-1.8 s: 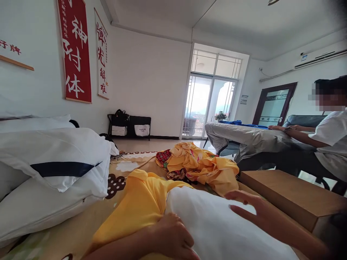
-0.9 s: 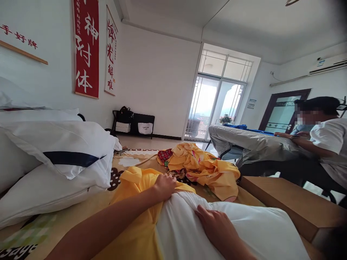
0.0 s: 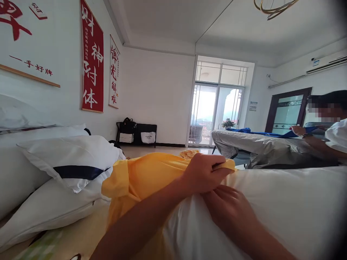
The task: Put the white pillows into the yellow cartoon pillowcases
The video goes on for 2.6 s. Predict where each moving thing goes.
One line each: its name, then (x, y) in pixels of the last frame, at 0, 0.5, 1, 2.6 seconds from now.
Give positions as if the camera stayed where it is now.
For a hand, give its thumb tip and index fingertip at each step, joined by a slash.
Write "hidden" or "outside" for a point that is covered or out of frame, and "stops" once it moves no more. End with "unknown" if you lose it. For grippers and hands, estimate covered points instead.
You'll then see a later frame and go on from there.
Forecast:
white pillow with navy stripe: (233, 209) (232, 213) (218, 217) hidden
yellow cartoon pillowcase: (146, 191) (160, 197) (159, 205) (173, 203)
left hand: (228, 170)/(213, 174) (145, 217)/(151, 202) (114, 188)/(112, 197) (124, 149)/(124, 157)
right hand: (209, 191)/(204, 201) (200, 218)/(194, 222) (175, 183)/(171, 174) unknown

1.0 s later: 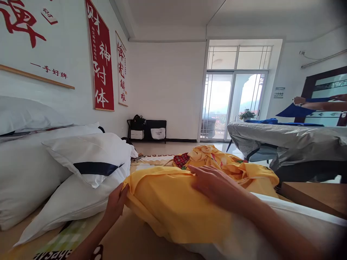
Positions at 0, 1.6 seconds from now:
yellow cartoon pillowcase: (176, 206) (194, 205)
left hand: (128, 186)/(127, 194) (136, 145)/(137, 154)

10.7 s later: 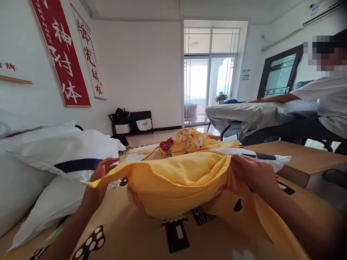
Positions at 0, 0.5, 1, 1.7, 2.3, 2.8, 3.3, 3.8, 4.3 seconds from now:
white pillow with navy stripe: (236, 155) (228, 149) (234, 152) (225, 146) (222, 182) (220, 201) (219, 198) (220, 198) (216, 198)
yellow cartoon pillowcase: (187, 184) (187, 185) (192, 189) (194, 184) (189, 167) (147, 224) (150, 234) (147, 223) (148, 229)
left hand: (108, 172)/(114, 164) (147, 201)/(148, 176) (158, 184)/(153, 174) (138, 177)/(141, 168) (133, 136)/(134, 139) (95, 218)/(98, 216) (96, 259)/(106, 258) (195, 246)/(198, 217) (188, 215)/(187, 219)
right hand: (231, 159)/(231, 161) (229, 158)/(229, 160) (237, 159)/(238, 161) (239, 151)/(240, 154) (235, 144)/(237, 149) unknown

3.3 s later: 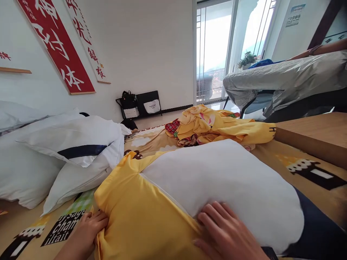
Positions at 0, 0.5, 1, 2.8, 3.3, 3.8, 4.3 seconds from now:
white pillow with navy stripe: (225, 191) (226, 192) (223, 189) (222, 204) (240, 177) (241, 206) (237, 216)
yellow cartoon pillowcase: (144, 220) (135, 213) (141, 215) (124, 188) (118, 157) (116, 163) (117, 161)
left hand: (96, 234)/(107, 233) (186, 247)/(193, 213) (185, 205)/(184, 209) (195, 256)/(192, 258) (185, 203)/(187, 206) (174, 157)/(179, 137) (191, 138)/(190, 141)
right hand: (194, 235)/(203, 231) (197, 232)/(207, 245) (235, 252)/(228, 251) (202, 146)/(205, 137) (201, 123)/(233, 137) (212, 181)/(220, 188) (197, 178)/(186, 175)

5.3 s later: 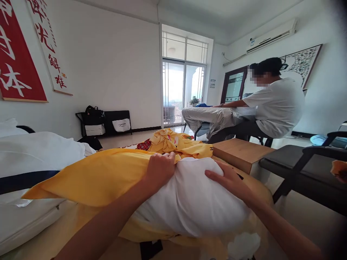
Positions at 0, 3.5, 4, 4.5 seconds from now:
white pillow with navy stripe: (187, 195) (117, 259) stops
yellow cartoon pillowcase: (106, 181) (153, 207) (152, 199) (152, 193)
right hand: (204, 170)/(199, 166) (213, 217)/(202, 212) unknown

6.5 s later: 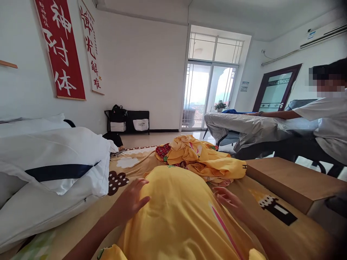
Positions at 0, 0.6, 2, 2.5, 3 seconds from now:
yellow cartoon pillowcase: (176, 217) (181, 212) (175, 224) (165, 205) (156, 189)
left hand: (149, 197)/(149, 190) (146, 204)/(138, 214) (142, 210)/(141, 204) unknown
right hand: (219, 200)/(215, 199) (224, 209)/(232, 226) unknown

